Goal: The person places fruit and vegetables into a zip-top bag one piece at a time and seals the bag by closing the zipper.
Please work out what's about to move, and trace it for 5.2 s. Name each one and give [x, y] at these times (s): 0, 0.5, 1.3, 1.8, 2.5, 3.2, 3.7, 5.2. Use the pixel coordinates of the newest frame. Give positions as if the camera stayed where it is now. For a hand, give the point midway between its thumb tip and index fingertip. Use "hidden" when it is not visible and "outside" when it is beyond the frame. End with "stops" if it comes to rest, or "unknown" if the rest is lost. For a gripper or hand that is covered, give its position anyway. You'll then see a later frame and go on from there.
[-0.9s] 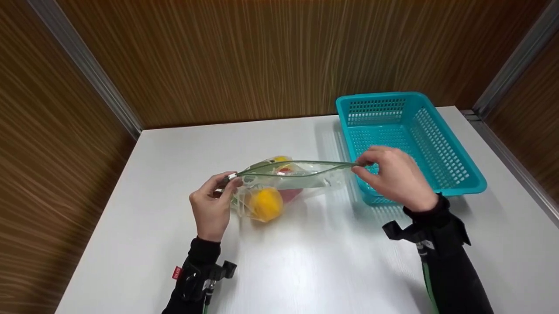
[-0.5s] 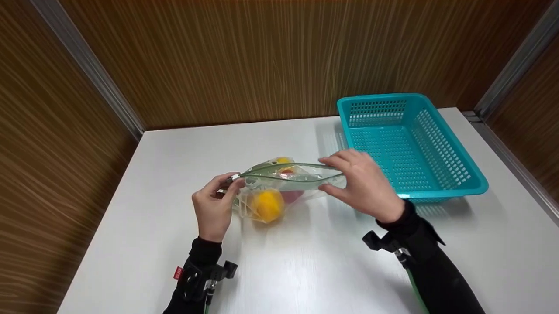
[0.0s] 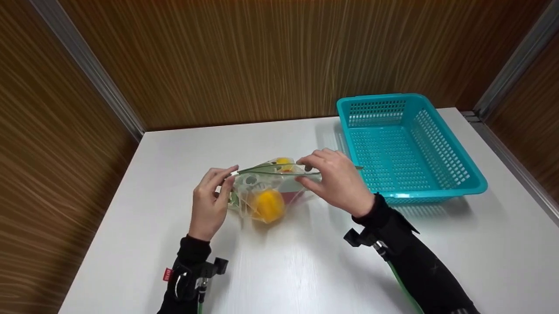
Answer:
right hand: [302, 171] [286, 168] [246, 172] [249, 174] [271, 172] [297, 169] [314, 170] [347, 167]

